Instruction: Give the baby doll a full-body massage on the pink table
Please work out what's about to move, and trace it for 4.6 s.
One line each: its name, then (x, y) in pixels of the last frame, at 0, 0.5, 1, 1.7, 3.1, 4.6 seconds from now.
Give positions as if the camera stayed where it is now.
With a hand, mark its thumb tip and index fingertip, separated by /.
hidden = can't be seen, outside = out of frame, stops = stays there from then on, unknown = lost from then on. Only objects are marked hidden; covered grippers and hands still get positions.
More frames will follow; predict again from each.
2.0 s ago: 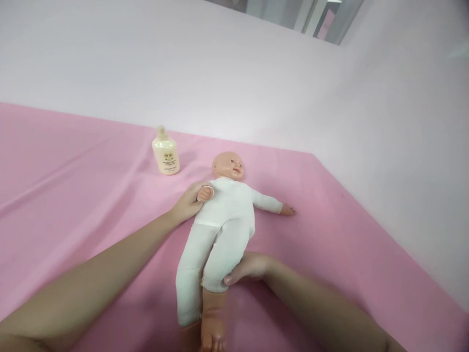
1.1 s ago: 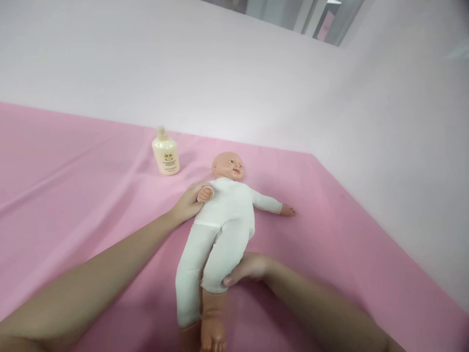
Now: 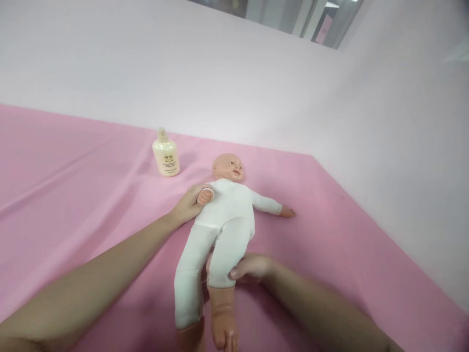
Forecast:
right hand: (227, 284)/(208, 277) (244, 239)/(223, 257) (234, 276)/(210, 287) (231, 293)/(208, 295) (228, 295)/(209, 294) (224, 297)/(205, 294)

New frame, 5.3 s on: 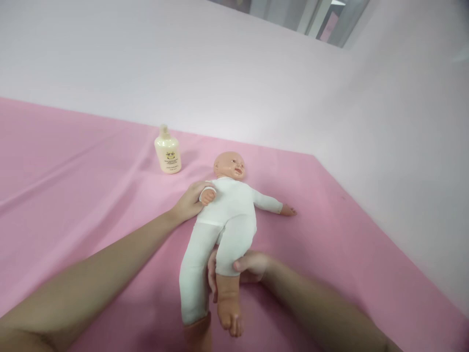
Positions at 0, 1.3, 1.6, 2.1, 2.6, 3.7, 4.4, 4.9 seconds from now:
right hand: (236, 266)/(210, 276) (249, 248)/(223, 271) (251, 227)/(229, 255) (231, 272)/(212, 282) (229, 276)/(210, 284) (225, 281)/(208, 284) (224, 280)/(207, 284) (223, 284)/(207, 285)

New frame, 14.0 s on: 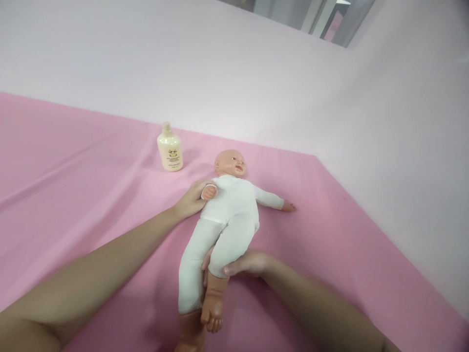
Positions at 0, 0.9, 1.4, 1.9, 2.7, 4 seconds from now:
right hand: (223, 275)/(201, 271) (223, 275)/(202, 271) (223, 275)/(202, 271) (231, 260)/(203, 270) (222, 276)/(203, 272) (221, 277)/(201, 273)

